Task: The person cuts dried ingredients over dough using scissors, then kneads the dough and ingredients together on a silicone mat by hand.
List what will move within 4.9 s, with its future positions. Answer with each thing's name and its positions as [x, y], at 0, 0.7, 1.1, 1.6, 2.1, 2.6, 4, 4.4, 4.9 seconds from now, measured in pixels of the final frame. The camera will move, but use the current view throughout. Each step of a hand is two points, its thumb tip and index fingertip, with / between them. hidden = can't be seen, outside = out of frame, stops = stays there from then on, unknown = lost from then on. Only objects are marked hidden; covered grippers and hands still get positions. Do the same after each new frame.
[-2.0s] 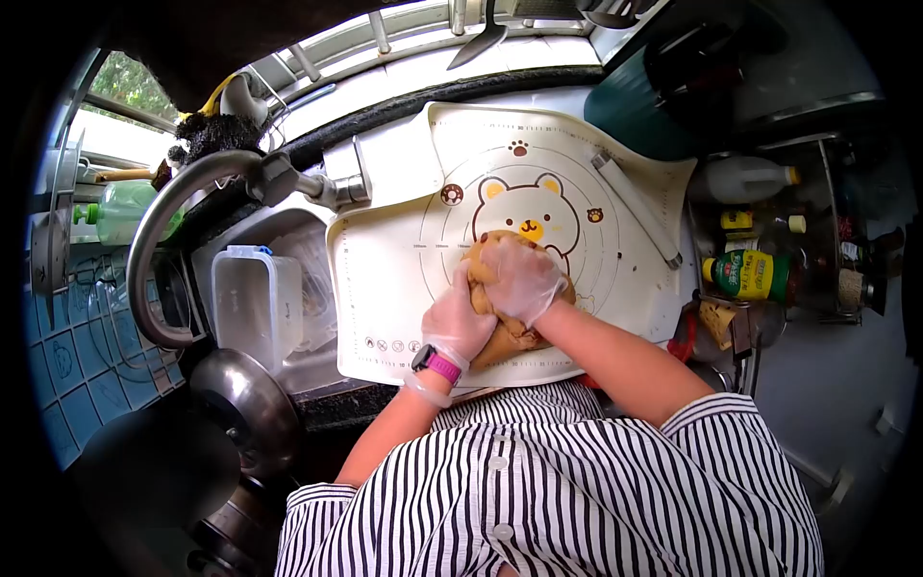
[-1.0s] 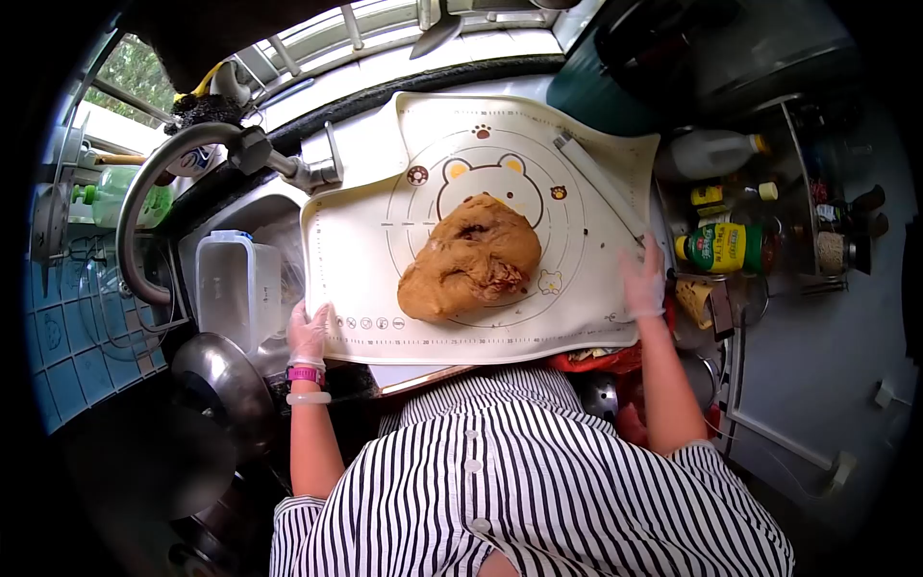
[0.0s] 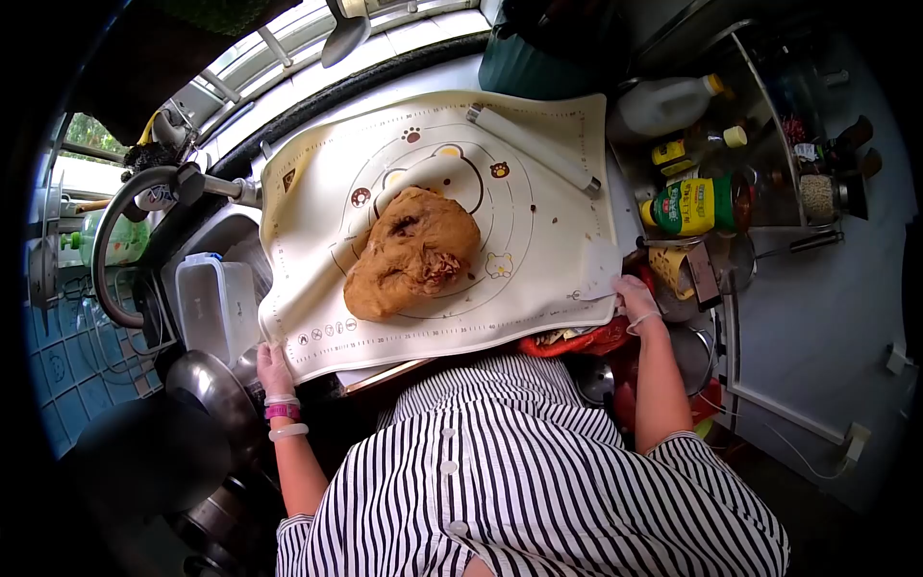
brown dough lump: [414, 254] [414, 254] [414, 254] [414, 254] [414, 254] [433, 249] [357, 229] [318, 245] [294, 201]
white rolling pin: [534, 150] [534, 150] [534, 150] [534, 150] [503, 154] [542, 137] [537, 182] [544, 163] [543, 156]
left hand: [274, 340]/[279, 341] [293, 371]/[294, 376] [301, 371]/[294, 375] [319, 188]/[306, 154] [283, 141]/[286, 134] [448, 292]/[427, 221] [347, 214]/[322, 185] [279, 235]/[287, 224] [249, 202]/[251, 166]
right hand: [617, 275]/[612, 285] [618, 255]/[629, 260] [621, 259]/[630, 256] [572, 126]/[582, 117] [541, 158]/[552, 130] [562, 163]/[573, 131] [509, 219]/[513, 181] [528, 179]/[530, 144] [530, 173]/[533, 135]

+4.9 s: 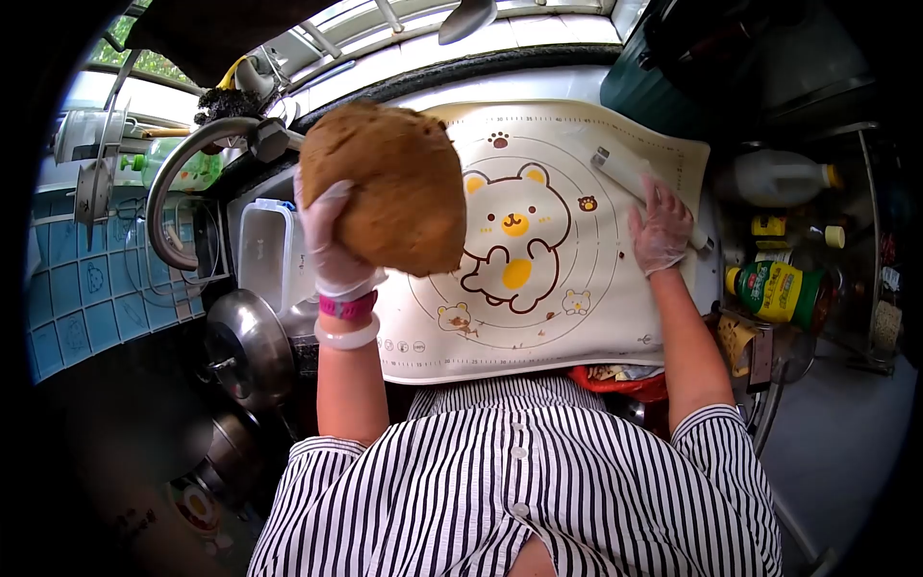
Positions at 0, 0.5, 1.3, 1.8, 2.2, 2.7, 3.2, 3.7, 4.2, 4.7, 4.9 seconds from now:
brown dough lump: [387, 188] [456, 177] [470, 168] [470, 240] [454, 279] [540, 291] [547, 251] [532, 267] [505, 261] [505, 271] [495, 262]
left hand: [336, 186]/[344, 142] [464, 214]/[449, 172] [488, 126]/[464, 109] [488, 293]/[486, 281] [410, 255]/[373, 226] [589, 337]/[618, 317] [664, 256]/[649, 244] [522, 298]/[513, 260] [462, 265]/[446, 242] [502, 256]/[494, 221] [485, 214]/[479, 203]
right hand: [633, 209]/[646, 173] [636, 209]/[650, 172] [637, 209]/[650, 172] [637, 210]/[651, 172] [637, 209]/[649, 173] [635, 203]/[650, 169] [650, 189]/[651, 170] [728, 167]/[694, 164] [492, 230]/[502, 181] [490, 226]/[505, 182] [478, 190]/[500, 183]

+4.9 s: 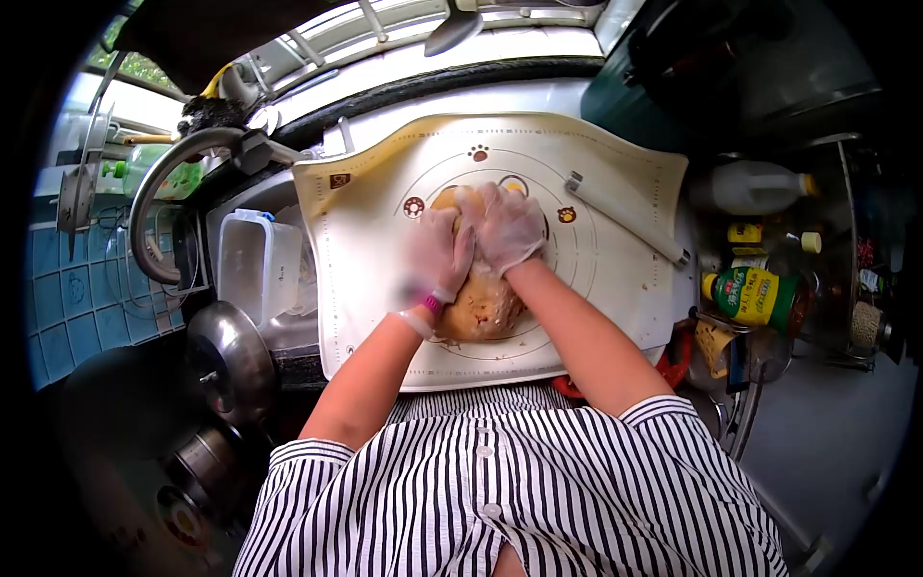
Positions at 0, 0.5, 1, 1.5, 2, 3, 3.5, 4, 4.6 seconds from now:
brown dough lump: [476, 274] [458, 303] [462, 283] [454, 298] [467, 301] [389, 297] [377, 317] [351, 324] [437, 328]
white rolling pin: [627, 221] [627, 221] [627, 221] [627, 221] [627, 221] [609, 247] [617, 241] [611, 250] [613, 248]
left hand: [467, 228]/[460, 216] [440, 320]/[425, 274] [457, 281]/[451, 287] [384, 280]/[362, 247] [462, 309]/[436, 267] [351, 275]/[338, 259] [318, 312]/[325, 298] [267, 353]/[281, 323] [493, 336]/[487, 301]
right hand: [460, 203]/[481, 195] [440, 355]/[456, 345] [452, 293]/[467, 306] [530, 307]/[564, 266] [479, 306]/[488, 268] [591, 250]/[604, 218] [598, 234]/[612, 209] [599, 252]/[607, 222] [606, 246]/[612, 210]

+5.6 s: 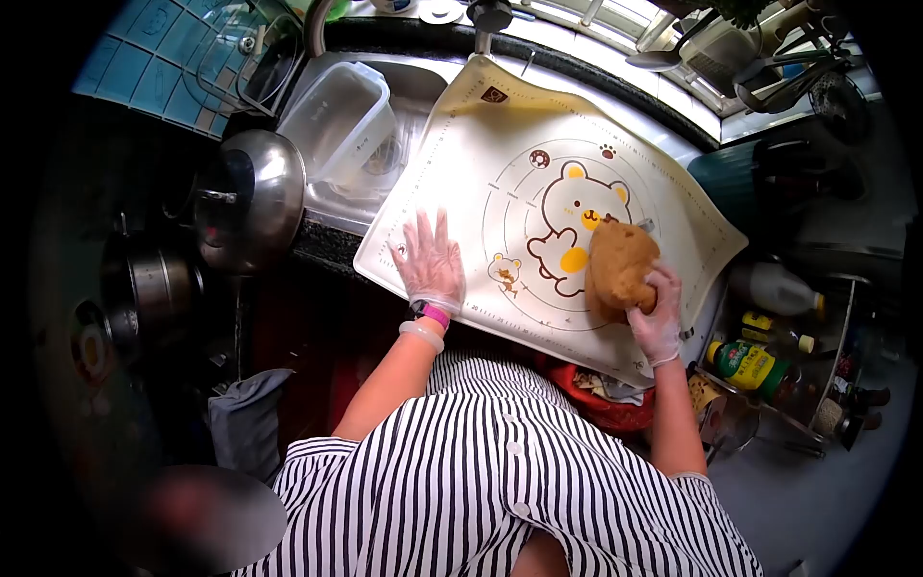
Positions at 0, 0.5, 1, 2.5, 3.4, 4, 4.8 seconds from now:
brown dough lump: [622, 268] [579, 260] [604, 264] [585, 261] [585, 261] [588, 257] [615, 254]
left hand: [454, 247]/[440, 209] [465, 260]/[465, 222] [464, 260]/[470, 220] [465, 262]/[471, 222] [465, 262]/[474, 223] [484, 274]/[478, 227] [585, 271]/[612, 214]
right hand: [622, 305]/[639, 278] [542, 300]/[553, 280] [575, 311]/[571, 283] [497, 286]/[502, 284] [570, 322]/[576, 318] [584, 312]/[594, 293] [625, 281]/[640, 230]

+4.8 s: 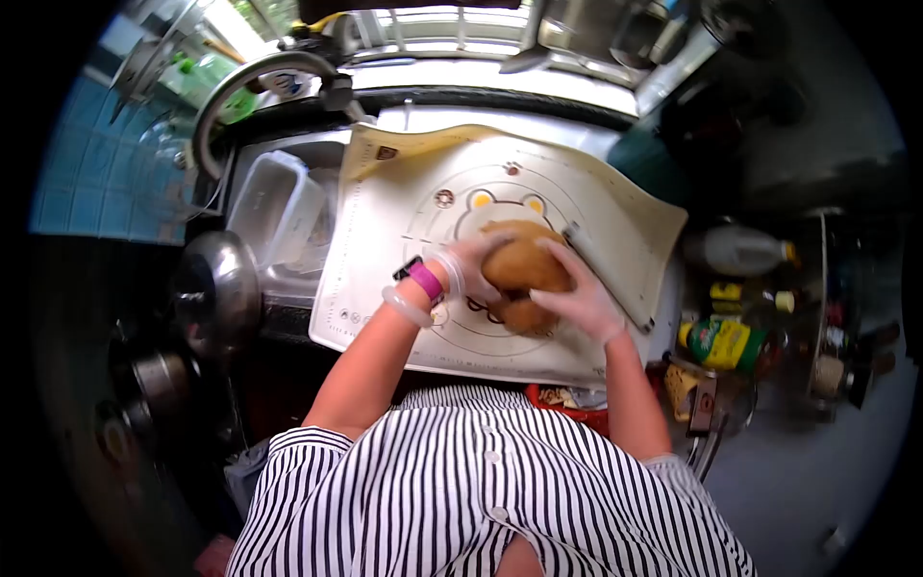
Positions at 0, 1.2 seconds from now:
brown dough lump: [525, 274] [480, 293]
left hand: [498, 299]/[516, 234] [363, 441]/[316, 402]
right hand: [539, 299]/[546, 243] [471, 295]/[481, 248]

